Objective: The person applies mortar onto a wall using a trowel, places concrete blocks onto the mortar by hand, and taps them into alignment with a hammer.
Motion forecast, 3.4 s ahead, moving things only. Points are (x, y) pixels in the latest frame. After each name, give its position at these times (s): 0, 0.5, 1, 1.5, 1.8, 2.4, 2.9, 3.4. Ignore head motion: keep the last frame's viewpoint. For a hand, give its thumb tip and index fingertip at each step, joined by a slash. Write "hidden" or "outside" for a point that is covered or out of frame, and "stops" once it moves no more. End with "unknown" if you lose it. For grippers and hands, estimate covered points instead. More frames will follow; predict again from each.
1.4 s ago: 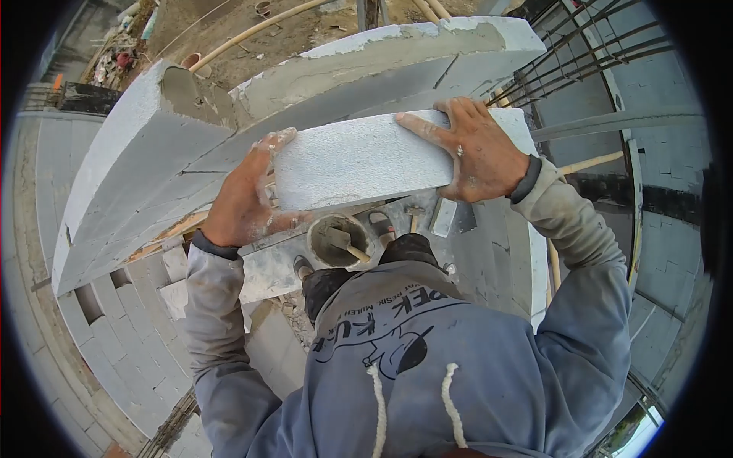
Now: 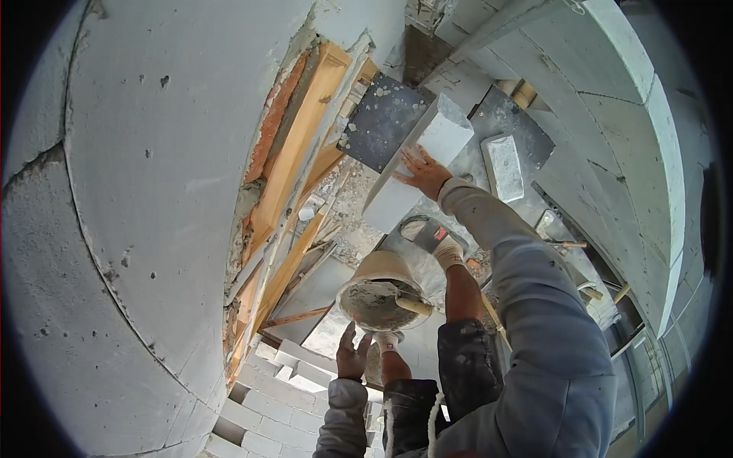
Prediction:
short white concrete block with a broken edge: hidden (308, 378) (308, 378) (309, 378) (318, 380) outside outside hidden
left hand: (369, 338)/(352, 323) (301, 425)/(295, 405) (345, 404)/(354, 398) (316, 392)/(324, 386) (315, 393)/(320, 384) outside outside unknown
right hand: (417, 179)/(394, 172) (450, 263)/(450, 226) (318, 380)/(314, 363) (294, 382)/(286, 370) (305, 384)/(294, 370) outside outside unknown

